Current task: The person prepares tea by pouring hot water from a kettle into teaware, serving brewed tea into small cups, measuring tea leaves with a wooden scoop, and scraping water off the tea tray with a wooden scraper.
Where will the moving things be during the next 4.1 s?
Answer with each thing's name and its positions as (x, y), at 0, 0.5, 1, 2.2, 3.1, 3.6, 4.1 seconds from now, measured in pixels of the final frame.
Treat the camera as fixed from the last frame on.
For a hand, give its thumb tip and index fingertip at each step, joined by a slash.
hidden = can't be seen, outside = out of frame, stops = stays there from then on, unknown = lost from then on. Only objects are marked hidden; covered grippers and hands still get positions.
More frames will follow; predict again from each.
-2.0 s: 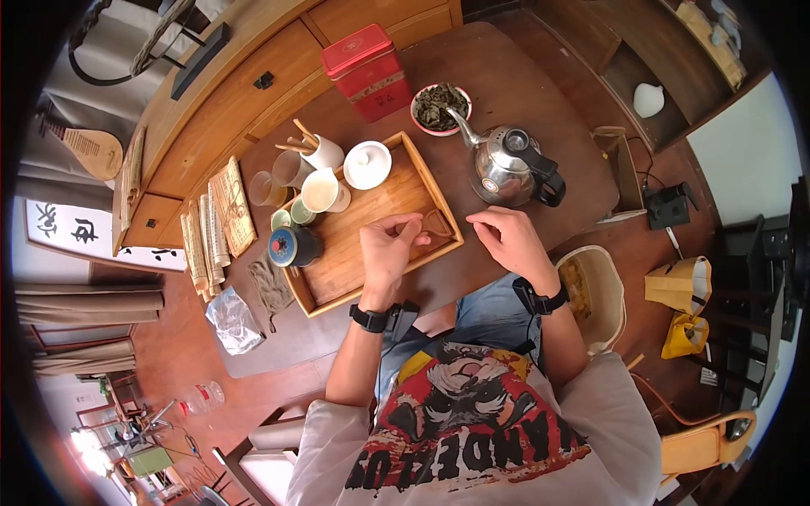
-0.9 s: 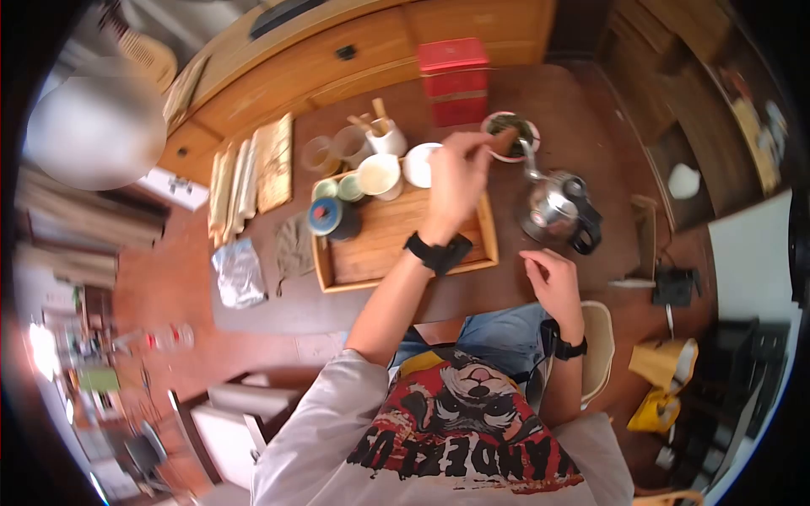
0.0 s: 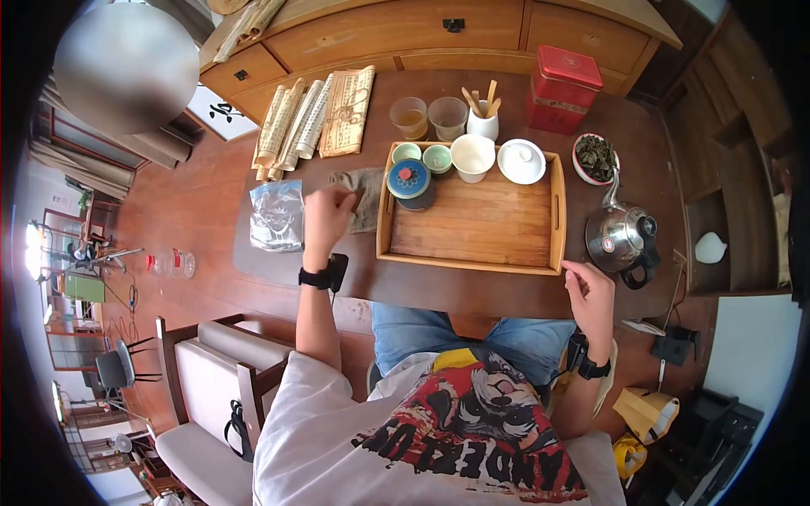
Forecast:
wooden scraper: (357, 197) (346, 141) (465, 91) (480, 102) stops
gray-brown cloth: (363, 200) (363, 200) (363, 200) (358, 198) (404, 283) (582, 292) (586, 214)
steel gooseneck kettle: (620, 238) (620, 238) (620, 238) (620, 238) (620, 238) (637, 250) (659, 286)
left hand: (351, 197)/(348, 196) (333, 149)/(333, 147) (464, 101)/(462, 86) (362, 230)/(361, 210) (400, 311)/(407, 292) (563, 323)/(591, 307) (588, 241)/(593, 214)
right hand: (569, 272)/(566, 262) (574, 278)/(572, 267) (566, 280)/(562, 268) (596, 273)/(593, 261) (663, 258)/(654, 256) (682, 274)/(657, 275) (692, 324)/(676, 311)

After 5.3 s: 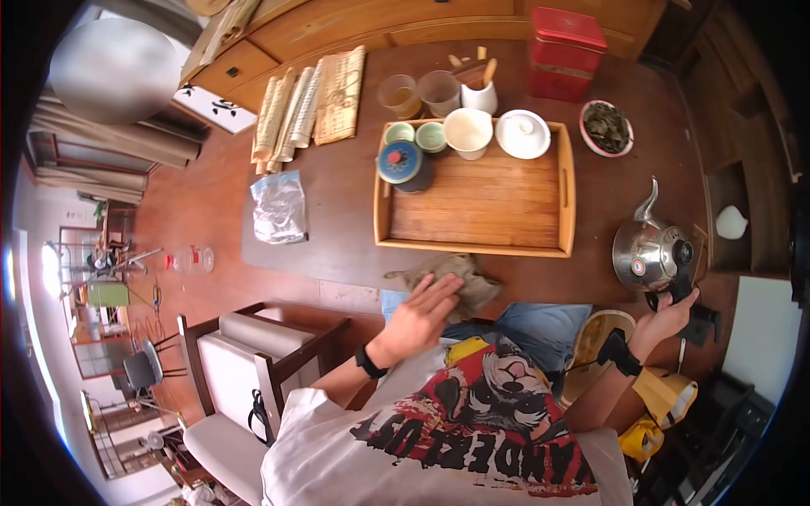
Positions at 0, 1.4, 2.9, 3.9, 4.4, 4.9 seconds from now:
wooden scraper: (472, 72) (472, 72) (431, 66) (361, 209) (358, 185) (364, 179)
gray-brown cloth: (453, 283) (346, 155) stops
steel gooseneck kettle: (652, 256) (634, 221) (630, 205) stops
left hand: (438, 318)/(455, 299) (379, 127)/(376, 111) (425, 79)/(416, 66) (357, 214)/(353, 200) (358, 193)/(355, 184) (359, 195)/(364, 185)
right hand: (693, 291)/(679, 282) (677, 252)/(652, 241) (675, 241)/(663, 243) (539, 227)/(542, 232) stops

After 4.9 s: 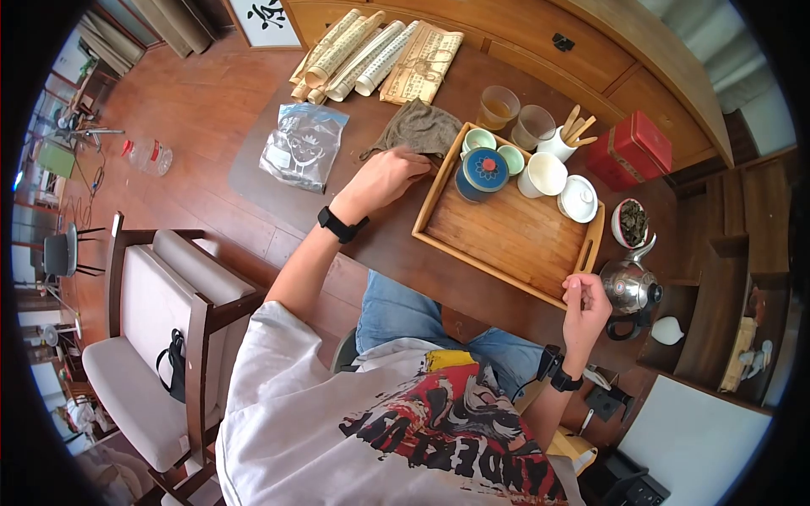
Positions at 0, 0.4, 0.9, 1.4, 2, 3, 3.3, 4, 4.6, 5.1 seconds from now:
wooden scraper: (429, 163) (404, 221) (404, 189) (407, 203) (401, 164) (389, 159) (376, 202) (434, 165) (407, 252) (407, 202)
left hand: (416, 176)/(426, 169) (388, 241)/(400, 226) (383, 194)/(396, 180) (380, 212)/(397, 200) (378, 169)/(394, 159) (376, 163)/(382, 156) (354, 211)/(369, 199) (414, 175)/(428, 166) (377, 270)/(398, 254) (387, 211)/(403, 200)

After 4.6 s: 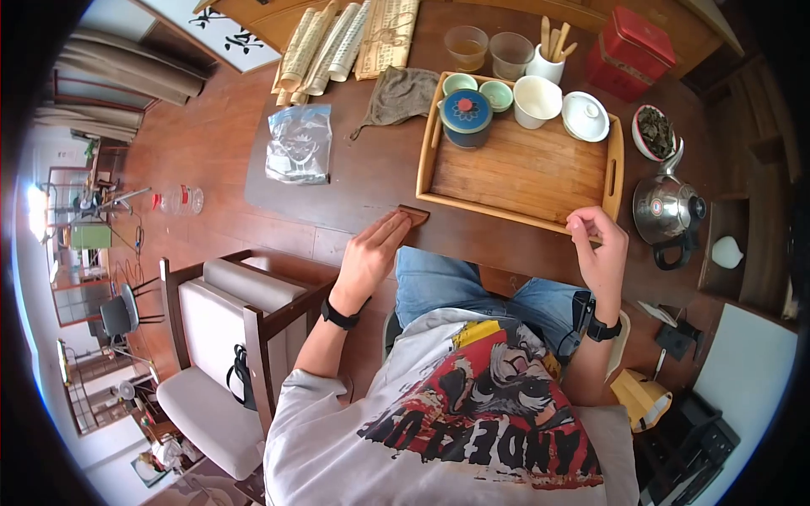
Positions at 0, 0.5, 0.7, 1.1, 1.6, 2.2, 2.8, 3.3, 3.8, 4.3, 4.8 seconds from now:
wooden scraper: (413, 216) (399, 167) (397, 194) (408, 137) (397, 200) (344, 191) (348, 199) (432, 222) (540, 245) (555, 249) (341, 214)
left hand: (391, 241)/(406, 220) (384, 182)/(395, 167) (380, 215)/(396, 197) (381, 154)/(396, 139) (379, 216)/(391, 202) (342, 196)/(340, 184) (340, 209)/(343, 196) (417, 228)/(420, 218) (521, 251)/(521, 246) (531, 263)/(534, 249) (330, 226)/(331, 212)
right hand: (573, 219)/(575, 219) (516, 218)/(519, 219) (519, 226)/(522, 226) (515, 230)/(517, 229) (512, 232)/(514, 231) (384, 232)/(379, 210) (339, 207)/(341, 195) (423, 228)/(420, 211) (532, 251)/(530, 234) (540, 254)/(544, 241) (334, 225)/(334, 213)

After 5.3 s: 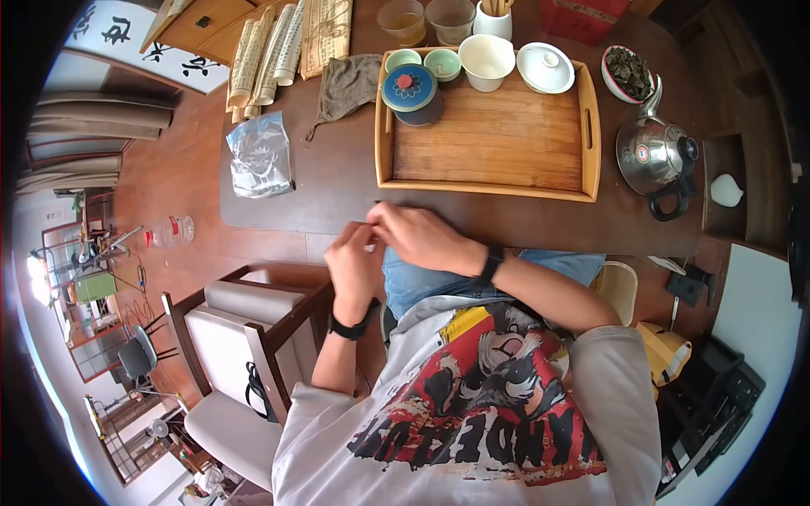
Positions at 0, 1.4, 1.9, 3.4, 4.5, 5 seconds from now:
wooden scraper: (377, 216) (408, 199) (579, 220) (507, 231) (547, 234) (633, 238)
left hand: (377, 236)/(374, 229) (402, 217)/(400, 203) (555, 231)/(556, 221) (453, 208)/(455, 197) (435, 204)/(438, 193) (436, 205)/(439, 194)
right hand: (378, 231)/(378, 216) (406, 208)/(397, 195) (571, 219)/(565, 206) (508, 234)/(505, 220) (548, 233)/(550, 226) (629, 233)/(631, 231)

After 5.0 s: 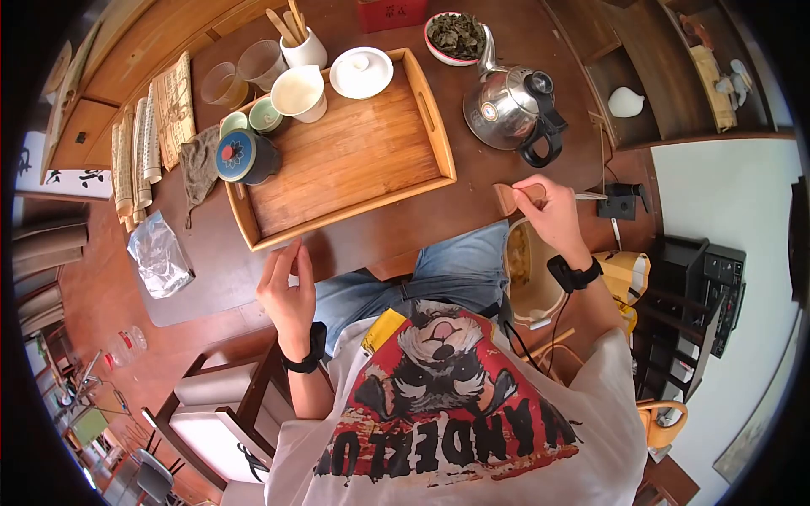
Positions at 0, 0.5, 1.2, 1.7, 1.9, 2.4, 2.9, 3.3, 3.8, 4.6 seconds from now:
wooden scraper: (516, 196) (470, 192) (492, 191) (484, 172) (486, 172) (423, 179) (192, 227) (200, 201) (210, 210) (221, 220)
left hand: (300, 250)/(298, 240) (308, 247)/(306, 235) (325, 245)/(324, 233) (351, 244)/(351, 230) (353, 247)/(354, 232) (377, 248)/(374, 226) (210, 231)/(229, 230) (205, 216)/(197, 203) (221, 224)/(198, 201) (522, 113)/(552, 78)
right hand: (511, 193)/(512, 190) (472, 183)/(472, 183) (490, 185)/(490, 186) (488, 193)/(488, 169) (483, 202)/(483, 175) (445, 212)/(430, 187) (310, 274)/(276, 243) (372, 251)/(359, 231) (572, 152)/(574, 143) (572, 126)/(536, 142)

